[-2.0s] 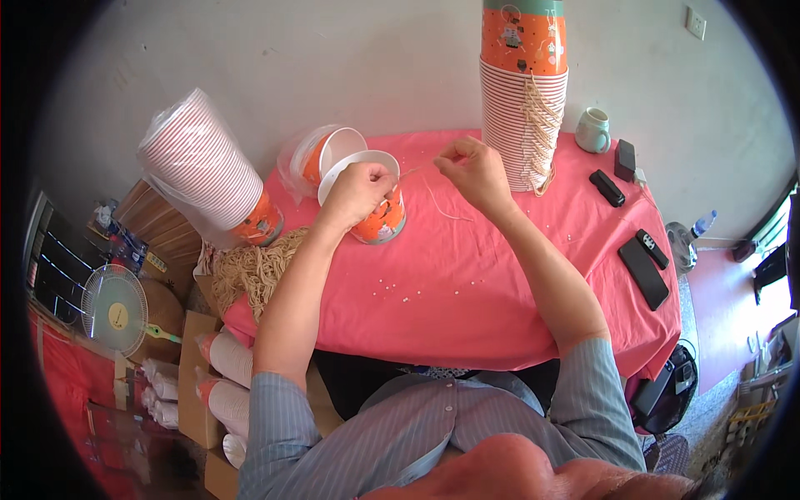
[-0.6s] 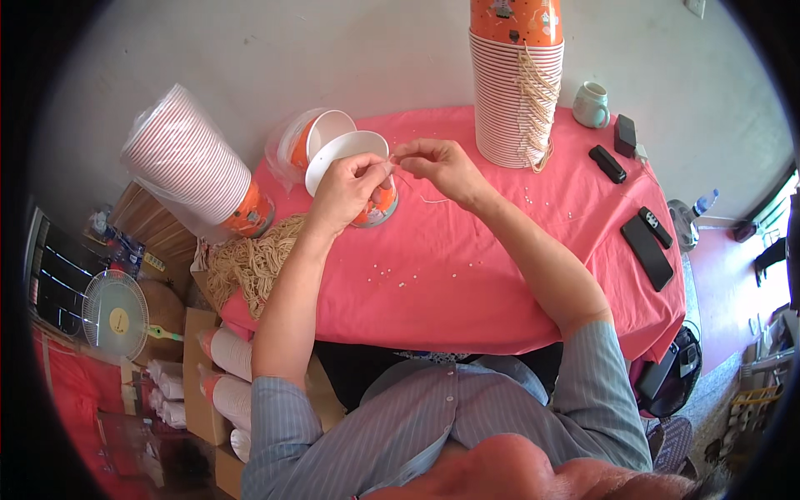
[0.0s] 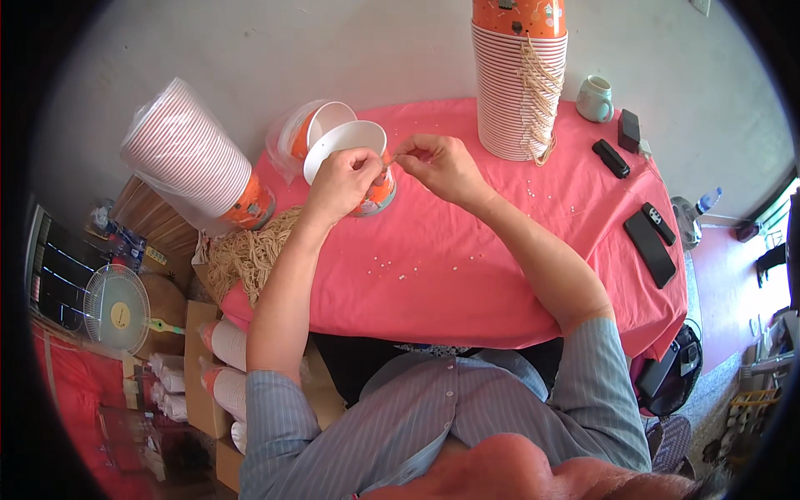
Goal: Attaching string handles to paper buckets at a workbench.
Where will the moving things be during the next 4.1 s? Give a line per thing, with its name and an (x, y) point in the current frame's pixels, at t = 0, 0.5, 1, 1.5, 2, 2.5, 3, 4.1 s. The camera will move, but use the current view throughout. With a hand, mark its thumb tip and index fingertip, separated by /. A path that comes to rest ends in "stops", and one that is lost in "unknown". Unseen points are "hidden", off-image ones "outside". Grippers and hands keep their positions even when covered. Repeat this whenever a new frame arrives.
thin beige string: (392, 160) (391, 165) (389, 174) (405, 183) (401, 183) (391, 166) (391, 169) (403, 184)
left hand: (379, 159)/(381, 174) (383, 167)/(376, 181) (385, 174)/(384, 182) (383, 175)/(380, 181) (381, 167)/(381, 173) (380, 165)/(373, 176) (381, 167)/(375, 180) (385, 180)/(382, 185)
right hand: (403, 161)/(400, 157) (404, 164)/(400, 158) (400, 168)/(395, 166) (401, 168)/(391, 172) (401, 166)/(393, 168) (400, 160)/(397, 162) (398, 158)/(393, 164) (396, 163)/(392, 170)

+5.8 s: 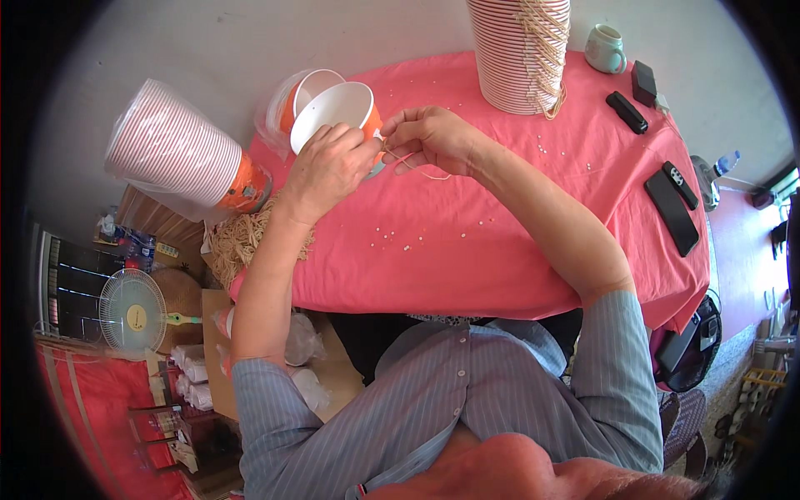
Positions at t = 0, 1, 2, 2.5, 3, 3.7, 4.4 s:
thin beige string: (402, 160) (398, 158) (412, 175) (404, 171) (402, 166) (402, 163) (379, 149)
left hand: (372, 157)/(370, 152) (375, 149)/(373, 144) (374, 130)/(379, 118) (356, 138)/(364, 130) (355, 141)/(362, 131) (354, 146)/(361, 135) (371, 163)/(368, 160)
right hand: (392, 137)/(387, 135) (388, 147)/(382, 133) (390, 160)/(381, 146) (392, 146)/(380, 150) (393, 155)/(390, 163) (394, 158)/(393, 162) (391, 150)/(387, 147)

